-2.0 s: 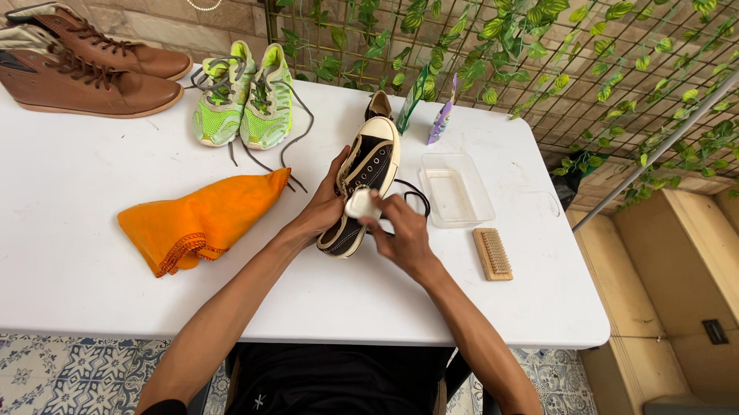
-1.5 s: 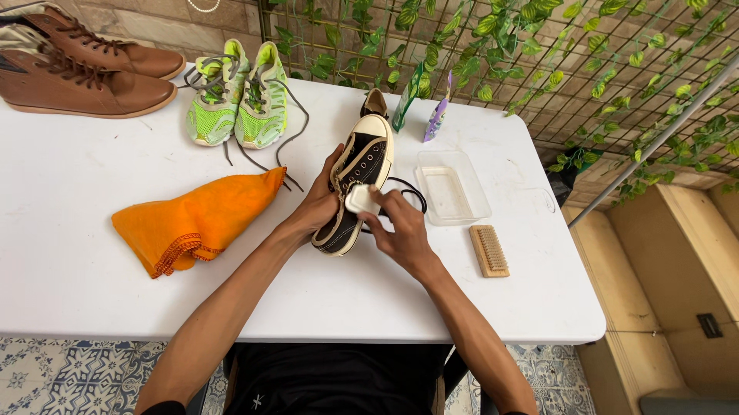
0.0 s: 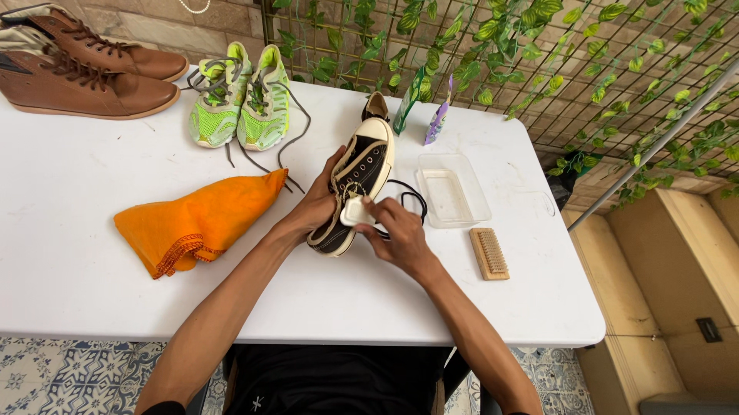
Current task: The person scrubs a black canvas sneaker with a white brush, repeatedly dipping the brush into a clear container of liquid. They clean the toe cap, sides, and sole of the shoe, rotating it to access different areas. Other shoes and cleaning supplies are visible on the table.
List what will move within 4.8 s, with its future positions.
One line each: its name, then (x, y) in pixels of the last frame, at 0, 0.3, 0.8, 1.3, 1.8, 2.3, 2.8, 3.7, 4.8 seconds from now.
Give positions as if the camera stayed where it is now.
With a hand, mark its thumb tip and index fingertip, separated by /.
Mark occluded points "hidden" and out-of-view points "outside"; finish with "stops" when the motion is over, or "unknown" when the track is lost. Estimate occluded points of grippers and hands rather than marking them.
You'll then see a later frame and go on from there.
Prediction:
white brush with dark handle: (357, 211) (355, 209) (393, 175) (394, 177) (358, 221) (331, 253) (446, 173) (452, 168) (459, 164)
left hand: (362, 200)/(345, 151) (357, 210)/(349, 149) (365, 218)/(356, 152) (358, 221)/(361, 156) (351, 218)/(357, 164) (357, 203)/(348, 160) (359, 197)/(336, 154) (356, 189)/(334, 148) (355, 187)/(336, 154)
right hand: (358, 224)/(362, 204) (357, 222)/(362, 203) (389, 185)/(397, 169) (391, 186)/(398, 172) (362, 233)/(366, 218) (336, 262)/(334, 244) (448, 183)/(455, 175) (452, 178)/(457, 166) (465, 176)/(466, 164)

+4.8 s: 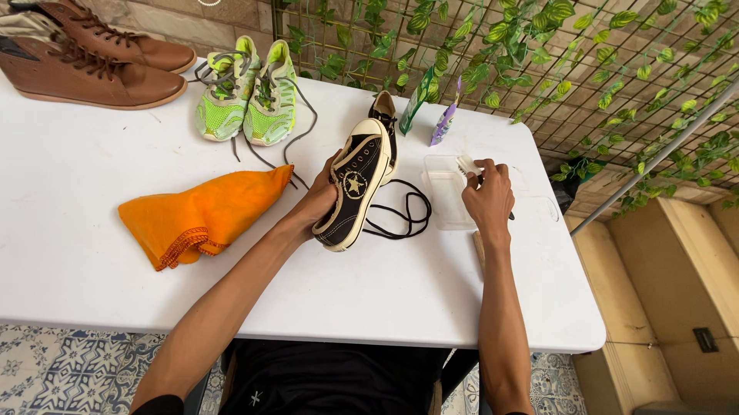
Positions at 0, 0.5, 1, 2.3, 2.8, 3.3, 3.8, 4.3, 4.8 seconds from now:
black canvas sneaker without laces: (353, 184) (358, 205) (361, 208) (361, 210) (361, 205) (361, 202) (360, 205) (358, 200) (359, 199)
white brush with dark handle: (469, 166) (414, 177) (399, 186) (385, 197) (363, 222) (367, 211) (354, 230) (354, 227) (344, 245)
left hand: (366, 186)/(346, 151) (378, 189)/(371, 162) (385, 200)/(376, 178) (368, 217)/(372, 178) (374, 200)/(370, 170) (385, 194)/(374, 174) (391, 188)/(375, 171) (382, 188)/(365, 172) (380, 190)/(362, 173)
right hand: (474, 178)/(476, 166) (420, 184)/(418, 167) (410, 189)/(398, 177) (395, 201)/(383, 188) (376, 221)/(362, 214) (382, 208)/(366, 203) (371, 225)/(349, 221) (377, 219)/(351, 217) (363, 238)/(337, 241)

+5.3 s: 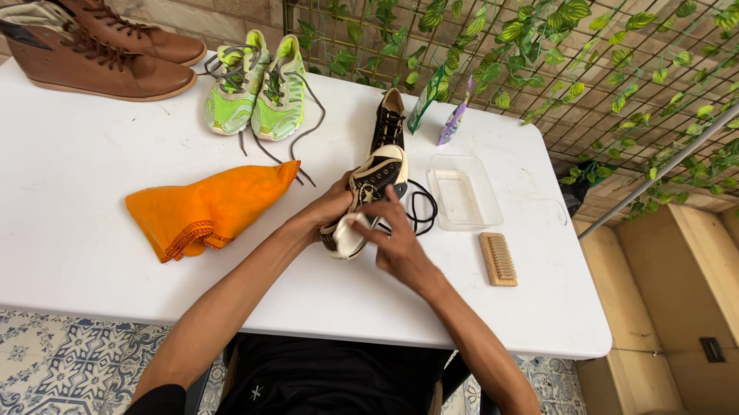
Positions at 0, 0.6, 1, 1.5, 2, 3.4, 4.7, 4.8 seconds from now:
white brush with dark handle: (352, 232) (346, 245) (347, 240) (394, 192) (373, 213) (388, 191) (399, 176) (390, 191)
left hand: (377, 207)/(368, 172) (381, 202)/(369, 167) (374, 197)/(364, 163) (357, 220)/(375, 163) (359, 214)/(375, 156) (370, 220)/(374, 155) (355, 221)/(372, 150) (355, 219)/(372, 151)
right hand: (373, 226)/(347, 226) (361, 243)/(340, 238) (362, 236)/(344, 234) (416, 193)/(393, 181) (401, 213)/(370, 203) (417, 201)/(387, 185) (418, 189)/(401, 170) (410, 199)/(392, 183)

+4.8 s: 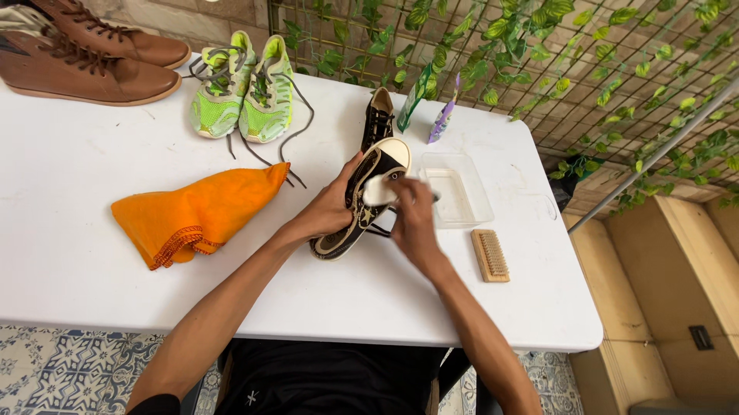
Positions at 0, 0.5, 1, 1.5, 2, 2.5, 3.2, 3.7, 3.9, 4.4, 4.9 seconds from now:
black canvas sneaker without laces: (361, 198) (362, 186) (359, 186) (362, 187) (362, 184) (364, 187) (363, 173) (390, 171) (389, 170) (395, 175) (397, 170)
white brush with dark handle: (381, 190) (369, 197) (368, 187) (387, 171) (368, 193) (377, 184) (385, 186) (436, 194) (440, 204) (437, 215) (410, 236)
left hand: (347, 220)/(362, 151) (359, 210)/(353, 138) (346, 214)/(350, 140) (350, 217)/(355, 139) (351, 210)/(353, 136) (362, 212)/(355, 137) (363, 205)/(341, 131) (385, 208)/(368, 134) (388, 208)/(373, 130) (367, 185)/(364, 130) (376, 205)/(386, 182)
right hand: (402, 198)/(383, 183) (377, 209)/(377, 194) (376, 200)/(376, 185) (391, 186)/(393, 170) (373, 207)/(372, 194) (382, 198)/(385, 180) (369, 203)/(390, 181) (409, 200)/(430, 180) (409, 203)/(431, 187) (419, 198)/(435, 185) (407, 205)/(414, 194)

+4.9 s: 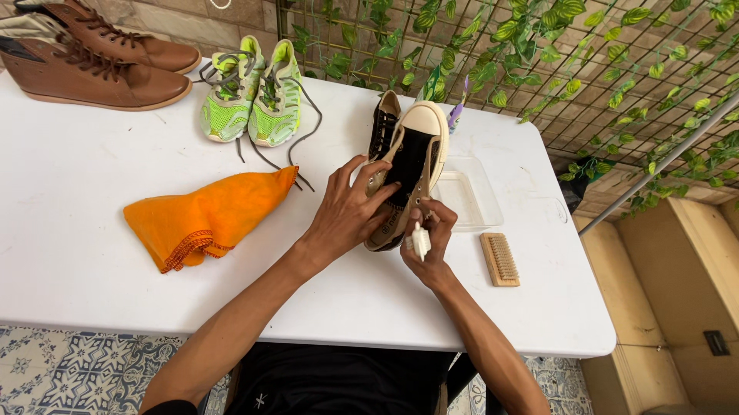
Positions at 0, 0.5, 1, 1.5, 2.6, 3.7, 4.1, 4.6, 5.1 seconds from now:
black canvas sneaker without laces: (406, 175) (399, 183) (404, 182) (367, 186) (371, 201) (376, 204) stops
white brush with dark handle: (419, 241) (411, 255) (443, 249) (439, 193) (448, 175) (471, 170) (473, 166) stops
left hand: (386, 210)/(396, 187) (399, 205)/(400, 192) (348, 155)/(361, 137) (371, 174)/(368, 163) (384, 194)/(373, 181) (375, 167)/(389, 176) (369, 168)/(386, 176) (369, 173)/(394, 179) (371, 178)/(392, 181)
right hand: (417, 210)/(424, 199) (413, 218)/(412, 218) (432, 211)/(445, 204) (417, 189)/(422, 181) (453, 186)/(458, 177) (474, 173)/(474, 174) (475, 173)/(479, 164) stops

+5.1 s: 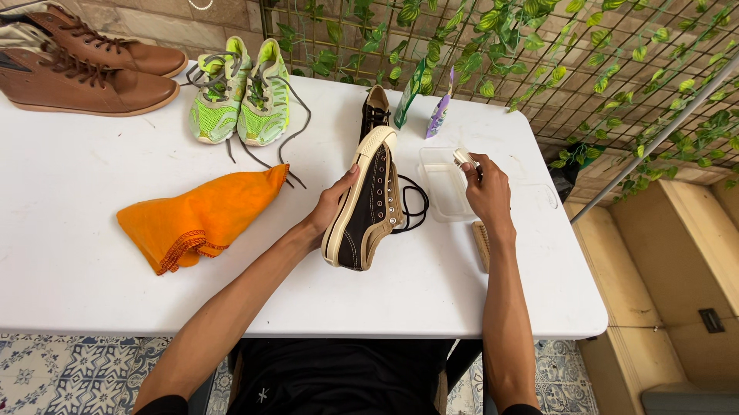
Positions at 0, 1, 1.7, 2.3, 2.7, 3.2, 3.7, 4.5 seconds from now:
black canvas sneaker without laces: (364, 199) (368, 221) stops
white brush with dark handle: (464, 159) (405, 175) (410, 171) (406, 174) (399, 188) (397, 183) (405, 170) (397, 188)
left hand: (358, 172)/(381, 175) (372, 183)/(386, 173) (377, 182)/(389, 175) (372, 183)/(389, 179) (379, 184)/(395, 180) (372, 181)/(387, 175) (373, 181)/(388, 174) (381, 188)/(395, 182)
right hand: (467, 165)/(466, 159) (403, 189)/(411, 166) (410, 182)/(418, 162) (405, 187)/(416, 165) (398, 202)/(405, 173) (396, 198)/(406, 172) (406, 183)/(417, 163) (396, 198)/(396, 173)

